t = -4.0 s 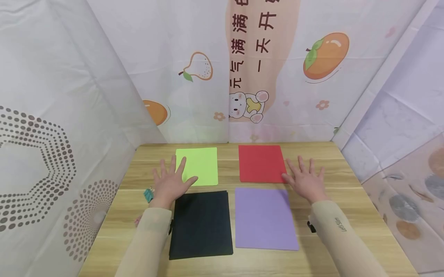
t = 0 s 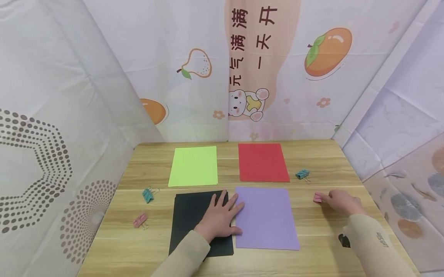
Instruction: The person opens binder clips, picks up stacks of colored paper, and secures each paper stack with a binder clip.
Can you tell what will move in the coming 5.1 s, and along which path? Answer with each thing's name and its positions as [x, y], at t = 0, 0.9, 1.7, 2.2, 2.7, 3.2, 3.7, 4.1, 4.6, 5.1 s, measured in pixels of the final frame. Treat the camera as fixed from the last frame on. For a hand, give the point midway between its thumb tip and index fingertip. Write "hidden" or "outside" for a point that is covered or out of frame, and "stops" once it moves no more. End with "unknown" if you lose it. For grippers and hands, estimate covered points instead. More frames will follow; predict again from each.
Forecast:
pink binder clip: [318, 198] [318, 198] [318, 198] [316, 196] [314, 196] [311, 197] [311, 198] [310, 200] stops
right hand: [327, 201] [328, 202] [327, 204] [325, 203] [319, 201] [314, 198] [316, 201] [315, 203] stops

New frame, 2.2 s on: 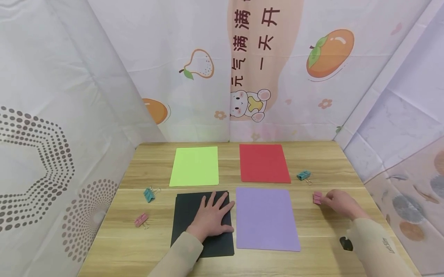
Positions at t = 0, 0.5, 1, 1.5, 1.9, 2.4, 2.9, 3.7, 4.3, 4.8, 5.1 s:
pink binder clip: [317, 198] [316, 198] [312, 199] [312, 199] [311, 201] [310, 201] [308, 201] [307, 197] [307, 197] [305, 195] [303, 193]
right hand: [326, 205] [320, 202] [315, 199] [317, 202] [316, 205] [315, 205] [313, 205] [312, 203] [309, 202] [307, 200] [305, 200]

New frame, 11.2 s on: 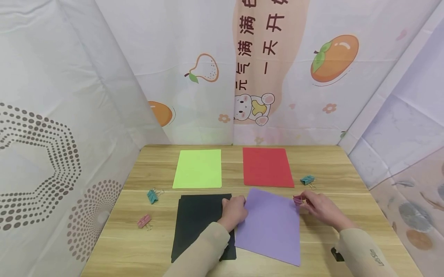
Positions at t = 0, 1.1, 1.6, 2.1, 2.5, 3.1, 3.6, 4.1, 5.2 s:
purple paper stack: [271, 224] [268, 219] [266, 215] [264, 212] [264, 212] [265, 212] [267, 212] stops
left hand: [244, 211] [242, 208] [240, 206] [237, 204] [238, 204] [239, 205] [240, 206] stops

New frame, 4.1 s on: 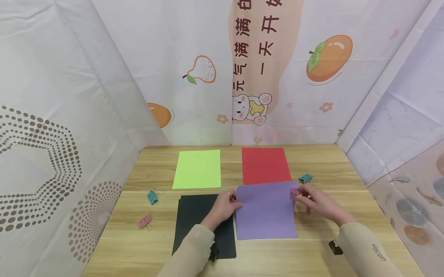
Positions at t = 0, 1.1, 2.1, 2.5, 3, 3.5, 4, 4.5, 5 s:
pink binder clip: [294, 193] [293, 193] [293, 195] [292, 196] [292, 198] [292, 200] [292, 201] stops
purple paper stack: [266, 210] [268, 210] [271, 214] [272, 215] [272, 217] [273, 218] [273, 219] [272, 220] [270, 222]

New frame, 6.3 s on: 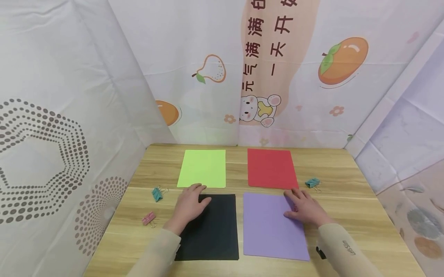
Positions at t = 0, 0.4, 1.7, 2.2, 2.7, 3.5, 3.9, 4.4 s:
left hand: [206, 195] [195, 194] [170, 197] [161, 201] [154, 209] [146, 223] stops

